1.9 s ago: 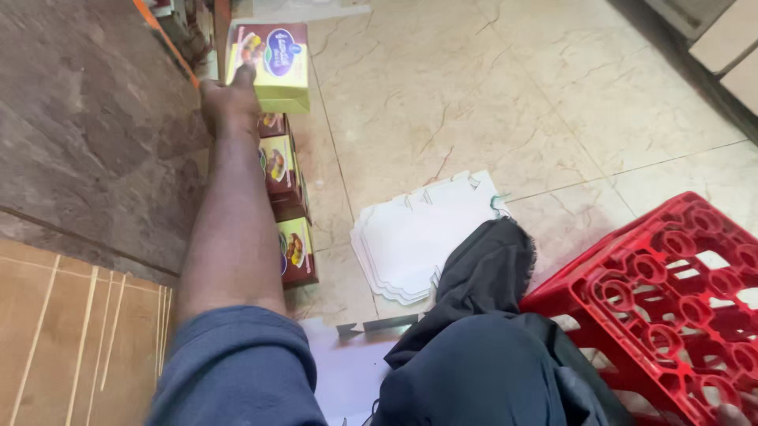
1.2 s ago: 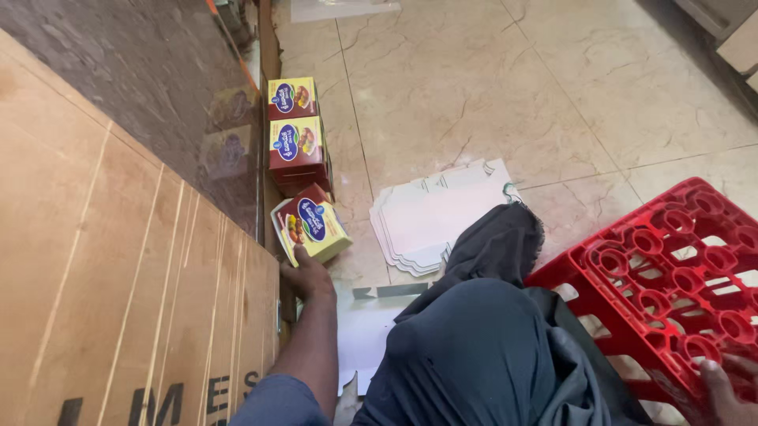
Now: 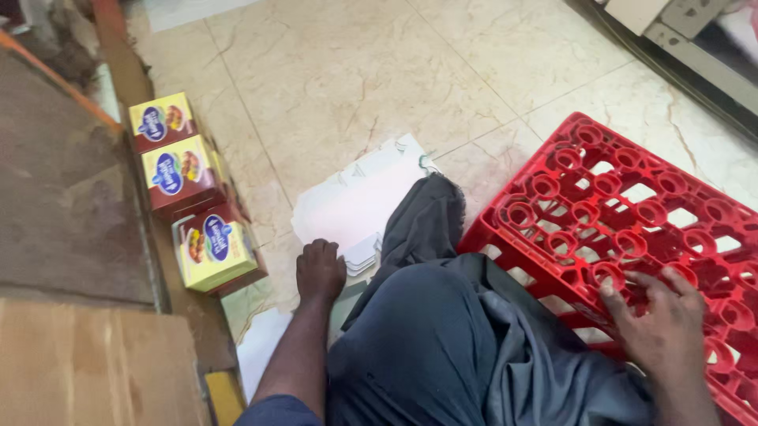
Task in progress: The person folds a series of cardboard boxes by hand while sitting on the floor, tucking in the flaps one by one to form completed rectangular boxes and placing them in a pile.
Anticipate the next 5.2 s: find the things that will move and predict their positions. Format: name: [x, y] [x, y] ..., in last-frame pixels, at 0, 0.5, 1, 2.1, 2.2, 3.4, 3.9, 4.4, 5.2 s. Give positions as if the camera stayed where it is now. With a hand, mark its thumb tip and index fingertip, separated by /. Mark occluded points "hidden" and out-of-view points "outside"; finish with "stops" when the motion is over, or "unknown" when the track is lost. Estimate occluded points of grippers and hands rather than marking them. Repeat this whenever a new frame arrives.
flat cardboard box blank, white inside: [358, 199] [363, 168] [379, 150] [447, 53] [523, 58] [747, 307] [752, 304] [749, 308] [733, 256]
left hand: [343, 258]/[336, 247] [372, 228]/[363, 209] [353, 194]/[352, 194] [415, 132]/[405, 139] [465, 151]/[459, 152] [618, 285]/[614, 279] [616, 269]/[624, 243] [587, 256]/[592, 207] [585, 259]/[589, 208]
right hand: [604, 288]/[641, 278] [608, 295]/[643, 288] [613, 303]/[650, 296] [608, 301]/[641, 286] [608, 304]/[639, 289] [639, 315]/[645, 303] [558, 322]/[632, 274] [584, 317]/[627, 278] [555, 308]/[599, 249]

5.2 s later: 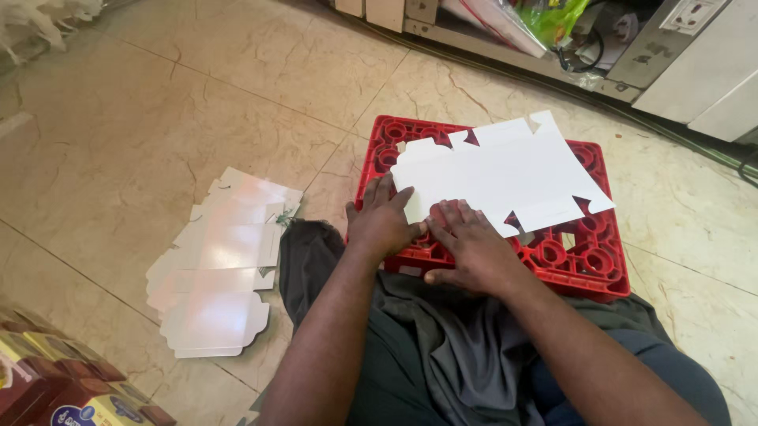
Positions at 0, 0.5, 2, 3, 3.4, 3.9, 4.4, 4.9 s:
flat cardboard box blank, white inside: [497, 178] [495, 176] [518, 211] [498, 203] [489, 201] stops
left hand: [425, 229]/[408, 187] [422, 227]/[407, 188] [479, 294]/[474, 227] [494, 284]/[487, 223] [488, 287]/[482, 227] [488, 289]/[483, 224] [479, 301]/[480, 226] [478, 288]/[476, 229]
right hand: [427, 281]/[431, 216] [467, 248]/[473, 212] [474, 275]/[485, 222] [501, 285]/[508, 230] [538, 255]/[538, 249] [523, 238]/[525, 228] [485, 289]/[491, 226] [542, 271]/[555, 228]

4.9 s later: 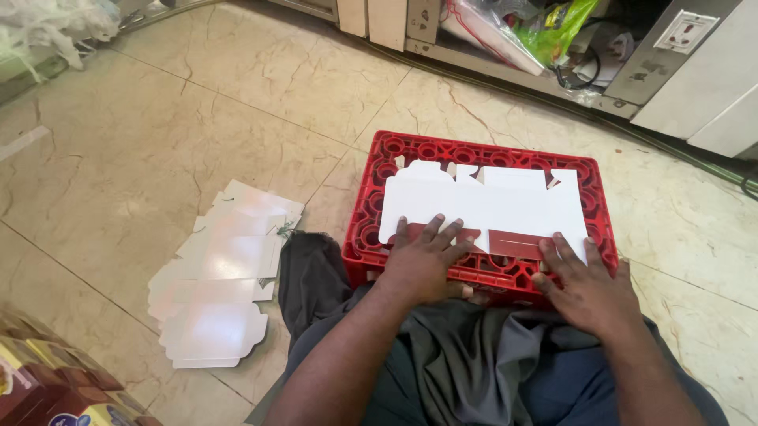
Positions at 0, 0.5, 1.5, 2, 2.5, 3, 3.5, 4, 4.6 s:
flat cardboard box blank, white inside: [483, 209] [443, 210] [444, 207] [436, 205] [436, 205] [449, 213] [457, 211] [455, 202] [500, 231]
left hand: [469, 298]/[468, 239] [486, 294]/[476, 236] [489, 296]/[476, 231] [487, 295]/[470, 229] [477, 257]/[466, 240] [469, 258]/[455, 258] [499, 270]/[473, 265] [464, 255]/[471, 250] [425, 235]/[421, 209]
right hand: [534, 282]/[546, 240] [492, 294]/[505, 238] [532, 248]/[536, 244] [511, 276]/[516, 238] [530, 259]/[530, 254] [519, 268]/[524, 259] [516, 276]/[531, 263] [520, 296]/[534, 270] [537, 262]/[554, 237]

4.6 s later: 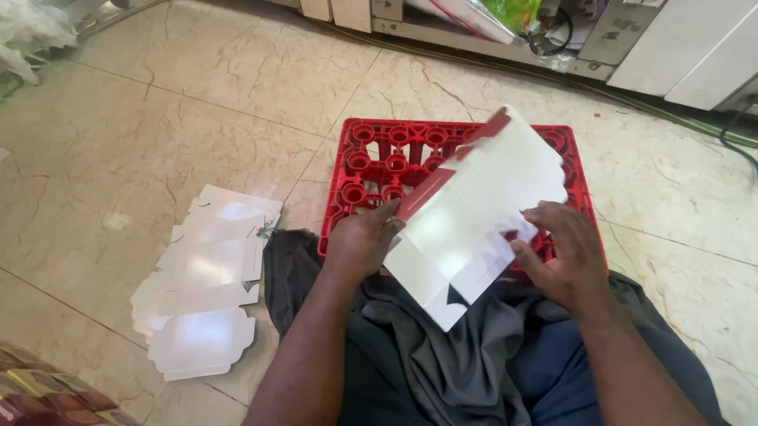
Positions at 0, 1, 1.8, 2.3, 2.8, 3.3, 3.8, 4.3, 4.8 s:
flat cardboard box blank, white inside: [476, 215] [438, 204] [416, 215] [419, 212] [446, 207] [446, 208] [444, 215] [444, 214] [446, 204]
left hand: [403, 226]/[397, 200] [449, 270]/[433, 245] [463, 285]/[457, 245] [445, 267]/[452, 244] [444, 262]/[438, 229] [463, 278]/[444, 235] [469, 280]/[456, 260] [458, 252]/[452, 245] [438, 280]/[431, 231]
right hand: [514, 243]/[529, 217] [511, 268]/[504, 241] [484, 235]/[489, 226] [452, 289]/[457, 229] [477, 275]/[493, 225] [508, 255]/[541, 216] [490, 265]/[490, 231] [465, 283]/[473, 232] [458, 288]/[450, 228]

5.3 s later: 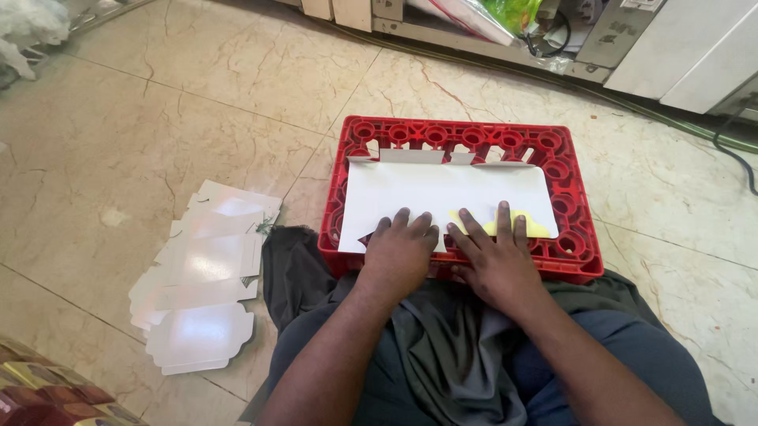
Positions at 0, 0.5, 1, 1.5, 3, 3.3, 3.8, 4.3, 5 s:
flat cardboard box blank, white inside: [448, 199] [452, 201] [451, 199] [454, 201] [493, 199] [496, 202] [498, 202] [493, 195] [486, 197]
left hand: [427, 254]/[432, 230] [407, 249]/[416, 239] [423, 232]/[405, 229] [421, 235]/[395, 207] [409, 235]/[404, 217] [411, 232]/[400, 224] [420, 241]/[419, 237] [427, 235]/[422, 235] [414, 227]/[397, 217]
right hand: [454, 273]/[447, 223] [461, 273]/[456, 226] [461, 263]/[461, 231] [426, 287]/[426, 231] [429, 283]/[437, 231] [430, 283]/[439, 234] [433, 275]/[443, 230] [443, 266]/[454, 226] [530, 239]/[531, 216]

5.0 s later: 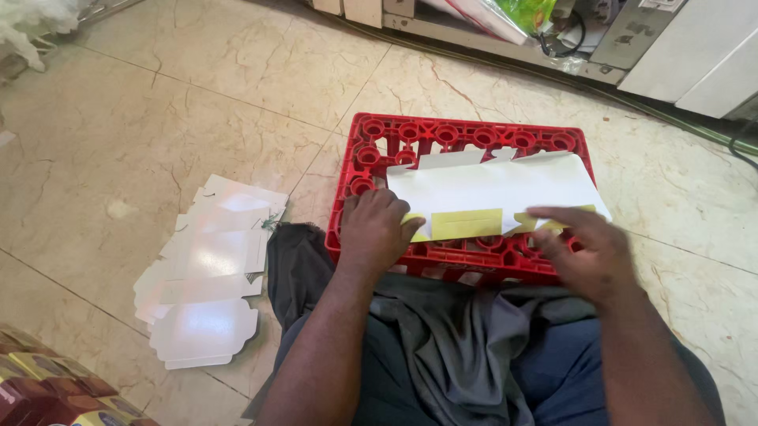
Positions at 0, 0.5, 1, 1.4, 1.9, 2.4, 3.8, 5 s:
flat cardboard box blank, white inside: [495, 195] [458, 184] [457, 192] [477, 183] [477, 180] [481, 178] [480, 176] [513, 195]
left hand: [421, 224]/[404, 214] [487, 267]/[477, 228] [469, 249]/[449, 246] [469, 268]/[462, 261] [467, 248]/[456, 242] [473, 263]/[467, 248] [451, 235]/[448, 237] [545, 250]/[530, 206]
right hand: [538, 240]/[540, 216] [499, 256]/[518, 247] [509, 268]/[508, 241] [509, 266]/[499, 246] [501, 246]/[515, 240] [494, 255]/[493, 249] [504, 252]/[505, 237] [654, 183]/[644, 205]

